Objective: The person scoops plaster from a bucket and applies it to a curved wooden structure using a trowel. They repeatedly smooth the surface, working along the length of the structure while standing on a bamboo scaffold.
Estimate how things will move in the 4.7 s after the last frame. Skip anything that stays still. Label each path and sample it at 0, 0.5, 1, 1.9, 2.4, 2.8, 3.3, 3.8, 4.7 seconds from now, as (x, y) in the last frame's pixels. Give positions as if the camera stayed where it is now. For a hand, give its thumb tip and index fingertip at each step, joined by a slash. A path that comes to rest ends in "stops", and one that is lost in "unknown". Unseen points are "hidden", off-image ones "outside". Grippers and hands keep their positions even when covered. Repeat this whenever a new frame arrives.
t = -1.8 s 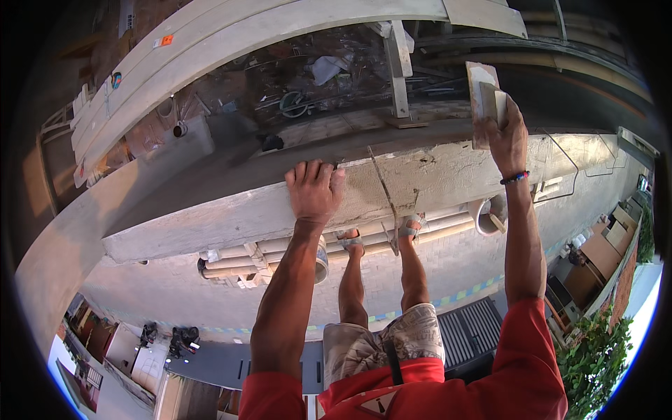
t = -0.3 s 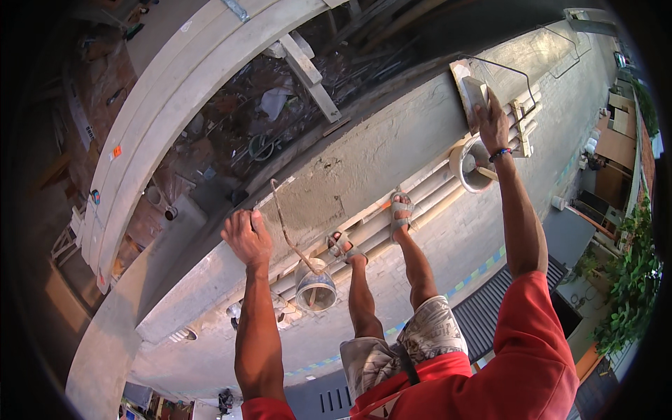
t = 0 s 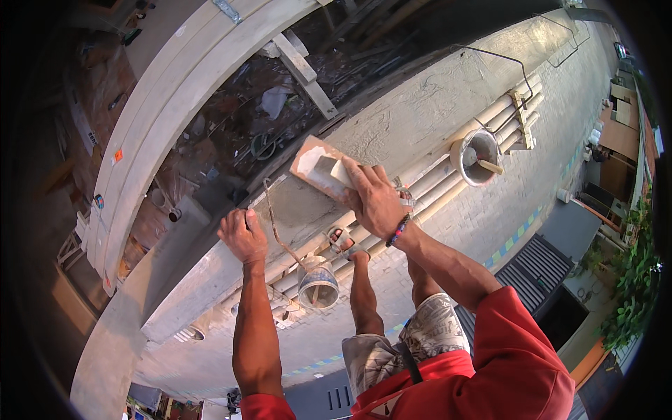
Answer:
rectangular wooden plastering float: (327, 171) (492, 139) (444, 143) (367, 234) (453, 230) (465, 202) (435, 174) (422, 144) (459, 127)
left hand: (251, 210)/(247, 213) (247, 209)/(243, 211) (245, 211)/(240, 212) (245, 208)/(240, 210) (231, 223)/(215, 213) (368, 260)/(361, 249) (432, 181)/(435, 168) (413, 143)/(423, 147) (453, 124)/(454, 124)
right hand: (354, 191)/(353, 154) (493, 146)/(498, 130) (456, 159)/(463, 137) (390, 248)/(389, 219) (468, 231)/(459, 228) (475, 208)/(463, 207) (445, 174)/(432, 181) (478, 163)/(478, 160) (486, 166)/(487, 165)

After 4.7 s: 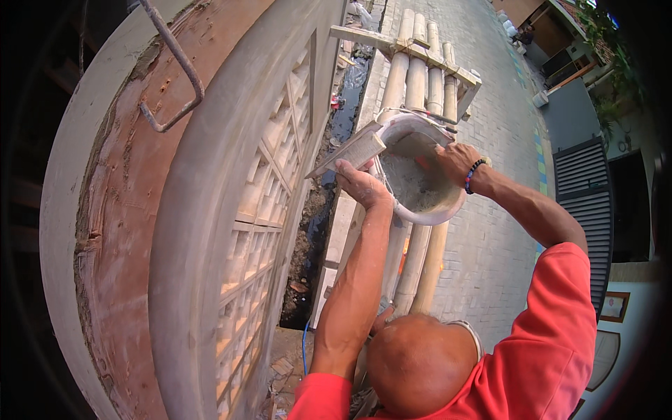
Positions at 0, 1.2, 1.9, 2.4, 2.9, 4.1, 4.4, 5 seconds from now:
rectangular wooden plastering float: (351, 150) (348, 161) (360, 170) (355, 169) (358, 171) (349, 166) (332, 161) (327, 170)
metal trowel with wooden handle: (437, 164) (435, 163) (424, 164) (415, 156) (412, 150) (405, 210) (412, 207) (432, 192)
left hand: (332, 157)/(344, 153) (338, 166)/(326, 160) (350, 180)/(337, 165) (345, 178)/(334, 165) (346, 181)/(337, 169) (337, 175)/(326, 163) (317, 169)/(316, 159) (309, 181)/(328, 173)
right hand: (446, 160)/(447, 158) (443, 187)/(445, 182) (432, 189)/(434, 185) (424, 186)/(420, 178) (418, 184)/(416, 178) (432, 220)/(429, 216) (440, 227)/(433, 219) (458, 220)/(454, 211)

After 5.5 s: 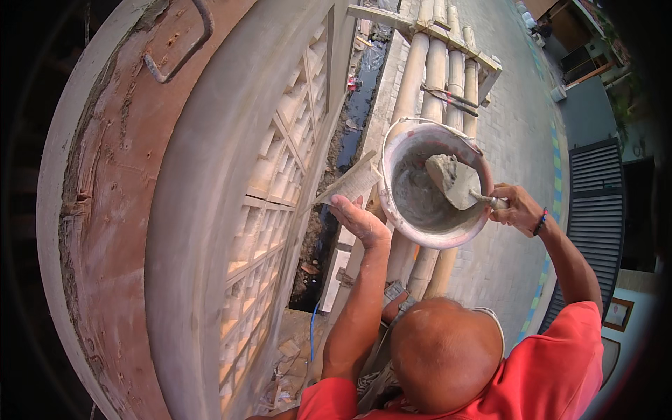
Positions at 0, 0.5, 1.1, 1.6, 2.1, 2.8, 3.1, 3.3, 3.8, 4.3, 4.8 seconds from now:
rectangular wooden plastering float: (350, 182) (345, 190) (404, 203) (390, 218) (325, 223) (381, 212) (385, 208) (352, 232) (379, 230) (239, 274) hidden
metal trowel with wooden handle: (467, 189) (471, 179) (461, 185) (422, 197) (466, 156) hidden hidden hidden (480, 170) stops
left hand: (332, 197)/(335, 188) (330, 205)/(321, 187) (371, 214)/(395, 189) (356, 215)/(388, 190) (290, 227)/(313, 189) (345, 233)/(353, 171) (346, 232)/(356, 169) (332, 252)/(341, 196) (342, 274)/(340, 202) outside/(176, 321) unknown
right hand: (493, 220)/(490, 211) (491, 212)/(491, 197) (452, 221)/(462, 195) (425, 219)/(432, 191) (491, 198)/(488, 180) (453, 160)/(442, 153) (455, 165)/(440, 156) (443, 174)/(425, 164) (445, 192)/(418, 197) (428, 273)/(334, 353) unknown

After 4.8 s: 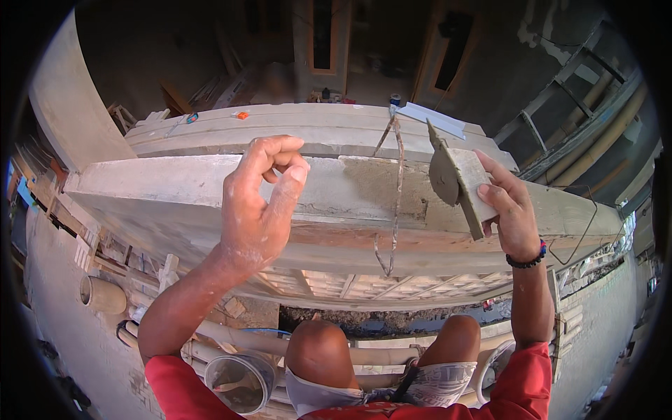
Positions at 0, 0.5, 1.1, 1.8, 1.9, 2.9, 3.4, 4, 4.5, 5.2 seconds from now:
rectangular wooden plastering float: (462, 181) (419, 190) (429, 213) (436, 194) (433, 194) (433, 201) (431, 195) (525, 217) (396, 193) (552, 212)
left hand: (308, 177)/(303, 146) (331, 235)/(337, 193) (330, 223)/(341, 193) (335, 235)/(342, 194) stops
right hand: (488, 189)/(478, 160) (443, 198)/(441, 164) (442, 235)/(451, 191) (460, 217)/(463, 172) (453, 216)/(454, 172) (459, 218)/(464, 178) (448, 204)/(450, 172) (537, 226)/(545, 196) (413, 209)/(421, 179) (559, 211)/(563, 196)

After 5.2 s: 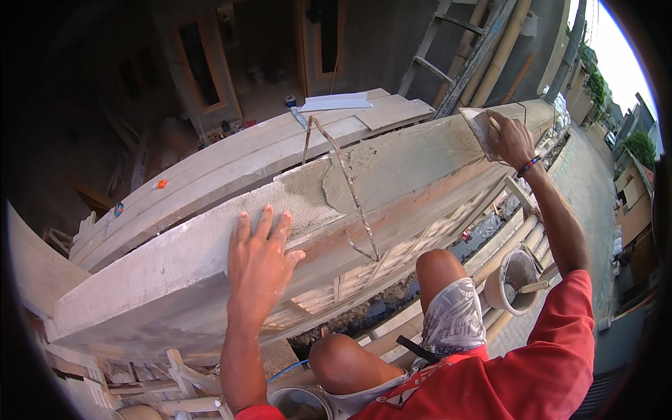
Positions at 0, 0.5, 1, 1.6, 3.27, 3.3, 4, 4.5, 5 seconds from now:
rectangular wooden plastering float: (481, 132) (441, 139) (444, 161) (464, 167) (405, 143) (400, 145) (351, 157) (336, 153) (354, 133)
left hand: (298, 255)/(282, 215) (277, 217)/(257, 195) (283, 177)/(274, 181) (272, 177)/(263, 182) (281, 173)/(271, 184) (281, 173)/(272, 184) (284, 169)/(280, 178) stops
right hand: (487, 128)/(484, 114) (463, 132)/(443, 126) (472, 158)/(443, 143) (474, 187)/(464, 158) (424, 132)/(408, 124) (415, 135)/(402, 126) (361, 145)/(353, 131) (341, 145)/(340, 127) (352, 124)/(354, 117)

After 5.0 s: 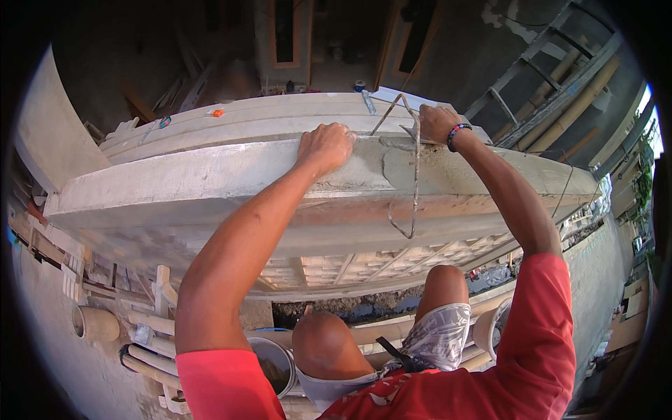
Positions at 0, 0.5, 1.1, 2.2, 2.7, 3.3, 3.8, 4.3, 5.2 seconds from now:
rectangular wooden plastering float: (422, 131) (476, 126) (419, 158) (398, 155) (522, 171) (494, 137) (484, 140) (469, 144) (512, 147)
left hand: (351, 137)/(344, 141) (352, 138)/(344, 142) (351, 136)/(343, 141) (347, 137)/(338, 140) (345, 137)/(335, 140) stops
right hand: (423, 123)/(427, 118) (486, 129)/(487, 112) (433, 161)/(433, 140) (409, 161)/(414, 150) (519, 169)/(521, 161) (499, 126)/(495, 125) (493, 134)/(489, 128) (474, 135)/(472, 132) (524, 145)/(518, 138)

